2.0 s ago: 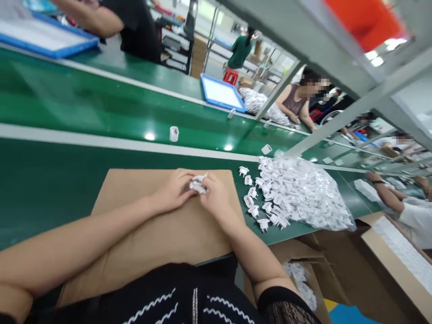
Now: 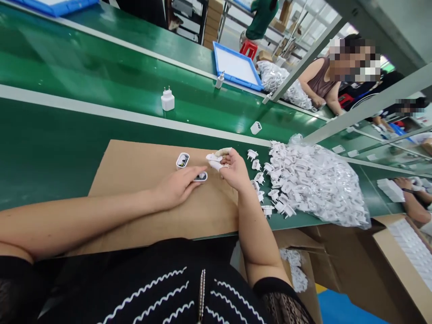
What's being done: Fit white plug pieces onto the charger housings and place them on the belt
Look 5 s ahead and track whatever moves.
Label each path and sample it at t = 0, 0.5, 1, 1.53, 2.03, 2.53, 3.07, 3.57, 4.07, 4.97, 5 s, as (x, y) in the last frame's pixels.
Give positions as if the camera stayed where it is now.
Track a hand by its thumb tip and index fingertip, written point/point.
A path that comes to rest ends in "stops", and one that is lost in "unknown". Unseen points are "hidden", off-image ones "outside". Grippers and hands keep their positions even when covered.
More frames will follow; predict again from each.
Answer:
white charger housing: (200, 176) (195, 168) (200, 171) (196, 174) (192, 170) (193, 170) (153, 95) (87, 80) stops
handful of white plug pieces: (214, 159) (212, 157) (209, 159) (203, 167) (200, 169) (224, 163) (209, 157) (207, 156) (206, 156) (188, 165) (188, 165)
left hand: (198, 182)/(207, 170) (195, 175)/(199, 166) (197, 186)/(202, 155) (199, 180)/(200, 172) (200, 179)/(197, 174) (194, 176)/(198, 168) (161, 102)/(152, 95) (190, 166)/(191, 160) unknown
right hand: (211, 163)/(216, 155) (216, 163)/(214, 151) (212, 160)/(212, 156) (203, 167)/(204, 160) (204, 173)/(197, 171) (220, 153)/(221, 145) (205, 159)/(206, 151) (205, 155)/(207, 149) (208, 156)/(209, 147) (194, 167)/(183, 160) (194, 167)/(183, 160)

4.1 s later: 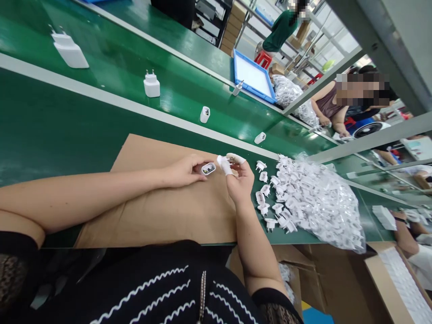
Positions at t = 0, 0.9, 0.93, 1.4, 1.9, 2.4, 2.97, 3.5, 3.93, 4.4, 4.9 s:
white charger housing: (201, 165) (197, 168) (197, 168) (195, 168) (203, 170) (201, 99) (178, 89) stops
white charger housing: (205, 114) (205, 114) (205, 114) (205, 114) (205, 114) (205, 114) (206, 127) (207, 139) (208, 147) (194, 169) (197, 171)
white charger housing: (260, 138) (260, 138) (260, 138) (260, 138) (260, 138) (260, 138) (260, 138) (209, 115) (226, 157) (215, 172) (214, 171)
handful of white plug pieces: (222, 163) (204, 169) (203, 169) (202, 167) (207, 167) hidden hidden hidden hidden hidden hidden
handful of white plug pieces: hidden hidden hidden hidden hidden hidden (262, 190) (284, 189) (254, 169) (234, 167) (237, 171)
white plug piece: hidden hidden hidden hidden hidden hidden hidden hidden (237, 180) (221, 175) (221, 175)
right hand: (224, 163)/(226, 155) (209, 172)/(199, 164) (209, 172)/(199, 164) (211, 173)/(200, 169) (209, 173)/(205, 166) (254, 201)/(265, 193) (260, 192)/(263, 193) (279, 179)/(279, 187) (252, 167)/(251, 164) (229, 173)/(235, 166) (237, 171)/(236, 163)

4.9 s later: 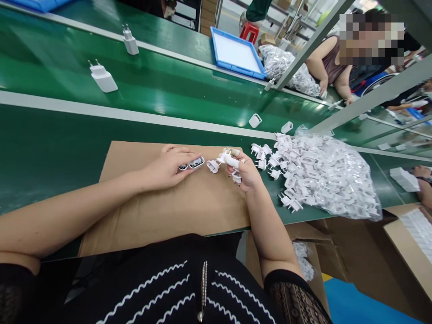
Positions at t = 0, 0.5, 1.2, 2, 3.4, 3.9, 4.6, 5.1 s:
white charger housing: (196, 163) (199, 171) (199, 169) (195, 169) (212, 146) (177, 118) (136, 86) (136, 86)
white charger housing: (255, 121) (255, 121) (255, 121) (255, 121) (255, 121) (255, 121) (203, 101) (200, 170)
handful of white plug pieces: (226, 159) (222, 164) (214, 166) (213, 170) (245, 168) (248, 157) (243, 156) (223, 161)
left hand: (195, 169)/(203, 159) (202, 175)/(199, 169) (206, 179)/(200, 170) (206, 175)/(200, 172) (199, 158)/(206, 152) unknown
right hand: (225, 159)/(224, 151) (218, 166)/(219, 157) (214, 171)/(219, 163) (211, 169)/(204, 162) (245, 145)/(243, 140) (246, 149)/(247, 141) (236, 156)/(237, 142) (217, 166)/(220, 155)

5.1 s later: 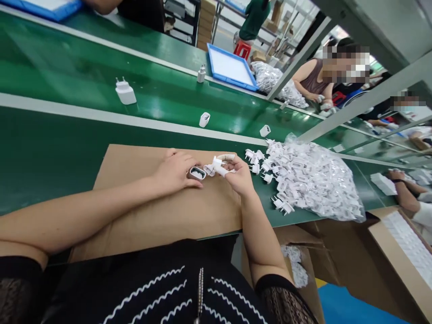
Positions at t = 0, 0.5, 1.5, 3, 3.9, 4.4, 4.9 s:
white charger housing: (197, 173) (193, 170) (198, 172) (55, 75) stops
white charger housing: (205, 120) (205, 120) (205, 120) (199, 164) (205, 170) (204, 168) (209, 170)
handful of white plug pieces: (219, 165) (205, 170) (212, 172) (221, 158) (210, 164) (216, 163) (221, 161)
left hand: (203, 186)/(199, 170) (203, 179)/(192, 177) (204, 174)/(196, 173) (208, 170)/(208, 157) (207, 175)/(201, 171) (208, 178)/(201, 159) (205, 178)/(214, 162)
right hand: (213, 170)/(216, 159) (210, 174)/(201, 166) (207, 167)/(205, 156) (219, 160)/(220, 151) (213, 168)/(207, 161) (211, 163)/(216, 157) (219, 162)/(219, 153)

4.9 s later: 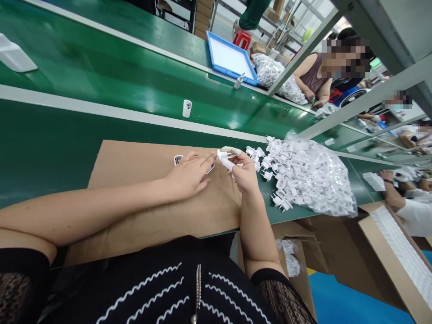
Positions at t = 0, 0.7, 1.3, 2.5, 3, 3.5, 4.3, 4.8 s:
white charger housing: (210, 167) (202, 165) (208, 165) (171, 93) stops
white charger housing: (187, 109) (187, 109) (187, 109) hidden (210, 163) (206, 168) (203, 166) (203, 166)
handful of white plug pieces: (223, 158) (210, 164) (210, 163) hidden hidden hidden hidden hidden
white plug piece: hidden hidden hidden (215, 162) (226, 158) (221, 160) (211, 164) (207, 163)
left hand: (206, 176)/(215, 159) (210, 170)/(202, 169) (209, 171)/(203, 173) (145, 95)/(134, 93) (212, 165)/(196, 154) (207, 177)/(198, 171) (208, 173)/(203, 171) (208, 174)/(200, 174)
right hand: (221, 160)/(221, 150) (217, 169)/(204, 160) (216, 168)/(207, 167) (217, 164)/(212, 158) (220, 156)/(226, 151) unknown

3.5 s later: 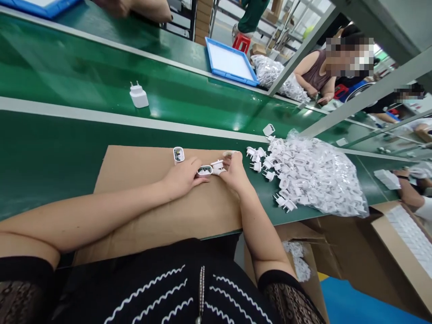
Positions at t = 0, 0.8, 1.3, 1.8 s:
white plug piece: (220, 162) (210, 166) (207, 165) (205, 161)
left hand: (208, 179)/(199, 174) (209, 175)/(204, 173) (208, 176)/(200, 176) (208, 171)/(206, 159)

